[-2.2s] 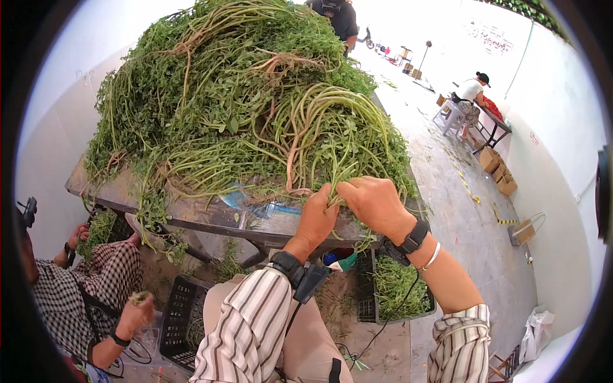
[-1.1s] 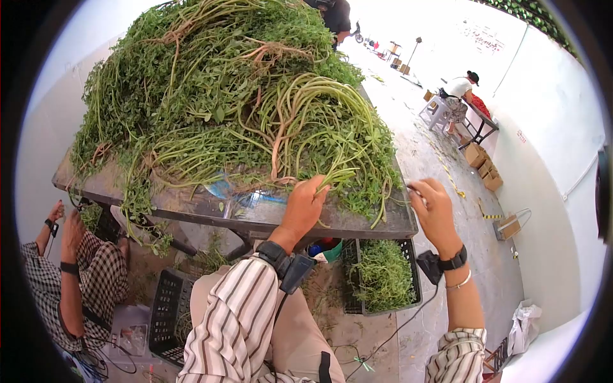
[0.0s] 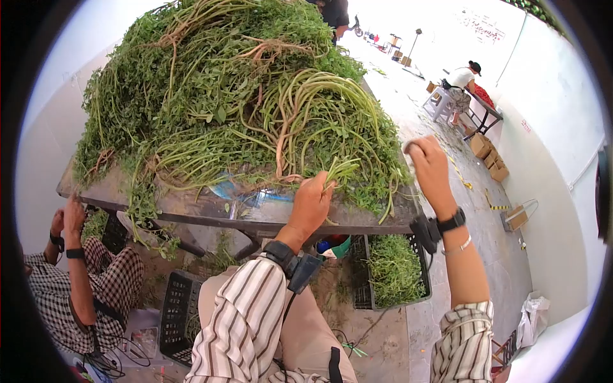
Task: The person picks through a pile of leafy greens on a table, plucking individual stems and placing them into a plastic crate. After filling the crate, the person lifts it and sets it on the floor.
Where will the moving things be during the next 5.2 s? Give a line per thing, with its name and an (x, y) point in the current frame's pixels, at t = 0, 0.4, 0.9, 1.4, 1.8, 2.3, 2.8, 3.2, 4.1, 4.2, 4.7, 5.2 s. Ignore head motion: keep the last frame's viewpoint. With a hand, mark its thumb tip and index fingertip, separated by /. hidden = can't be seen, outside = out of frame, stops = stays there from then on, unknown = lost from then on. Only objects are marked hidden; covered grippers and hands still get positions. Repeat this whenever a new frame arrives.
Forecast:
left hand: (334, 185)/(327, 183) (333, 185)/(325, 185) (334, 182)/(331, 180) (334, 185)/(329, 183) (335, 180)/(329, 181) (334, 178)/(332, 179) (332, 179)/(324, 178) (336, 188)/(332, 184) (332, 184)/(324, 178) (330, 184)/(324, 178) (326, 182)/(322, 170) (324, 180)/(322, 173)
right hand: (415, 151)/(411, 151) (444, 231)/(441, 229) (368, 181)/(365, 153) (379, 159)/(376, 157) (455, 212)/(449, 210) (419, 269)/(419, 260) (395, 284)/(394, 278) (402, 258)/(396, 258) (338, 135)/(332, 136) (337, 132)/(331, 134) (355, 141)/(343, 141) (375, 139)/(359, 136)

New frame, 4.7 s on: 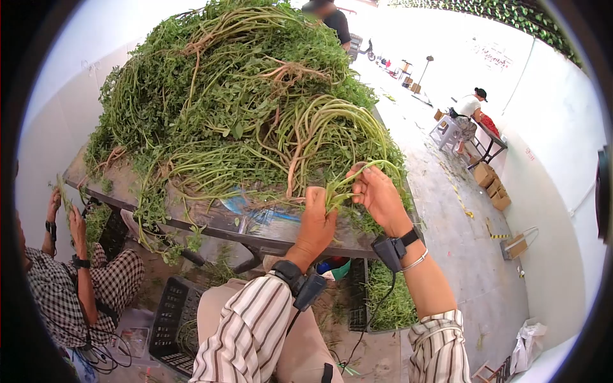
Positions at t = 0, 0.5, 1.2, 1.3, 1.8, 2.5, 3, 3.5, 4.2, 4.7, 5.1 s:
leafy stem tip: (393, 169) (396, 170) (416, 148) (429, 137) (419, 148) (457, 245) hidden hidden hidden hidden hidden
right hand: (366, 169)/(355, 169) (384, 169)/(370, 165) (401, 150)/(391, 156) (402, 153)/(395, 164) (402, 186)/(405, 192) (437, 269)/(437, 276) (411, 225)/(408, 224) (369, 189)/(370, 182) (392, 173)/(394, 176) (371, 188)/(370, 193) (366, 189)/(363, 195)

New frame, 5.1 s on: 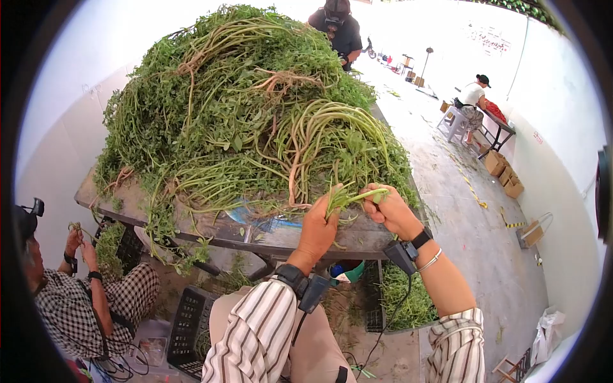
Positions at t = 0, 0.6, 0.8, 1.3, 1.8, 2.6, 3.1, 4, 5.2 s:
bunch of trimmed green stems: (338, 199) (340, 198) (340, 198) (337, 193) (339, 195) (338, 212) (343, 212) (345, 211) (348, 220)
branching plant with pink root: (310, 137) (310, 137) (310, 137) (310, 137) (310, 137) (310, 137) (310, 137) (308, 139) (342, 164)
thin leafy sprig: hidden (368, 178) (392, 169) (446, 202) hidden hidden hidden hidden hidden
left hand: (338, 211)/(338, 190) (339, 212)/(338, 205) (337, 210)/(336, 203) (334, 207)/(330, 201) (336, 208)/(329, 200) (322, 215)/(322, 203) (339, 221)/(333, 208) (336, 219)/(336, 200) (332, 215)/(335, 183)
right hand: (366, 191)/(363, 196) (371, 184)/(372, 189) (383, 184)/(384, 193) (442, 232)/(440, 240) (435, 262)/(432, 256) (358, 245)/(353, 228) (352, 229)/(350, 218) (343, 138)/(345, 108) (367, 224)/(366, 213)

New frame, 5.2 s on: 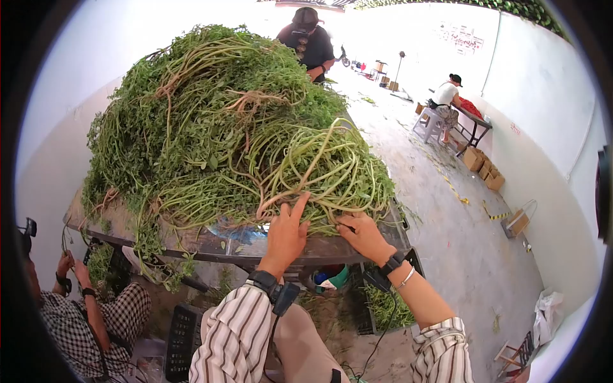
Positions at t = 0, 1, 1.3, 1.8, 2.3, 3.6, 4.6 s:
short green stem: hidden hidden (381, 210) (421, 196) hidden hidden hidden
bushy leafy sprig: hidden hidden hidden hidden hidden (356, 189) (357, 227)
left hand: (305, 224)/(305, 193) (304, 223)/(307, 200) (304, 224)/(306, 201) (304, 223)/(307, 200) (305, 223)/(306, 200) (306, 222)/(303, 220) (305, 220)/(300, 222)
right hand: (340, 230)/(338, 220) (387, 223)/(386, 210) (388, 219)/(384, 210) (422, 196)/(421, 192) (358, 210)/(352, 194) (330, 216)/(328, 211) (347, 180)/(342, 186)

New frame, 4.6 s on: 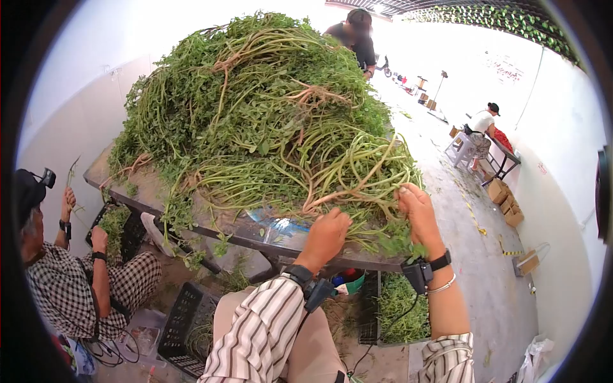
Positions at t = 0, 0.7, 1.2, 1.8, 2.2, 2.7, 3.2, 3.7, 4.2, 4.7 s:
bushy leafy sprig: (400, 237) (400, 284) (396, 282) (397, 283) (395, 284) (395, 280) (392, 283) (397, 287) (389, 248) (357, 251)
left hand: (350, 222)/(344, 223) (348, 221)/(343, 221) (348, 220)/(342, 220) (348, 221)/(342, 220) (349, 220)/(342, 221) (349, 219)/(341, 221) (349, 220)/(343, 220) (349, 223)/(346, 219) (347, 223)/(344, 220) (326, 215)/(328, 212)
right hand: (400, 192)/(393, 196) (403, 251)/(406, 250) (400, 251)/(405, 248) (402, 252)/(406, 250) (403, 251)/(406, 250) (402, 251)/(405, 248) (402, 252)/(404, 248) (404, 253)/(406, 249) (383, 215)/(390, 199) (350, 214)/(357, 202)

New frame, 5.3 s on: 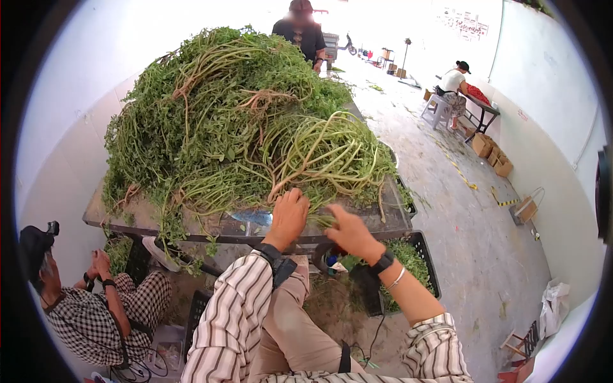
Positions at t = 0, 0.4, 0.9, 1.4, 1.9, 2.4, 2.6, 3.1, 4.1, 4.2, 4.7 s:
branching plant with pink root: (308, 164) (308, 164) (321, 151) (331, 167) (331, 182) (331, 177) stops
bushy leafy sprig: (347, 259) (328, 253) (328, 246) (334, 250) (378, 248) hidden hidden hidden hidden hidden hidden
long leafy stalk: hidden hidden hidden hidden hidden (389, 152) (379, 147) (386, 137) (445, 165) (443, 174) (405, 198)
left hand: (306, 205)/(305, 204) (309, 202)/(312, 189) (321, 169)/(307, 146) (328, 180)/(324, 180) (325, 208)/(322, 205) stops
right hand: (329, 228)/(330, 208) (311, 228)/(315, 212) (310, 224)/(314, 213) (321, 217)/(322, 204) (372, 201)/(364, 203) (389, 156)/(388, 155) (379, 154)/(377, 144) (392, 134)/(392, 129) (448, 136)/(445, 142) (446, 140)/(442, 146) (405, 167)/(401, 166)

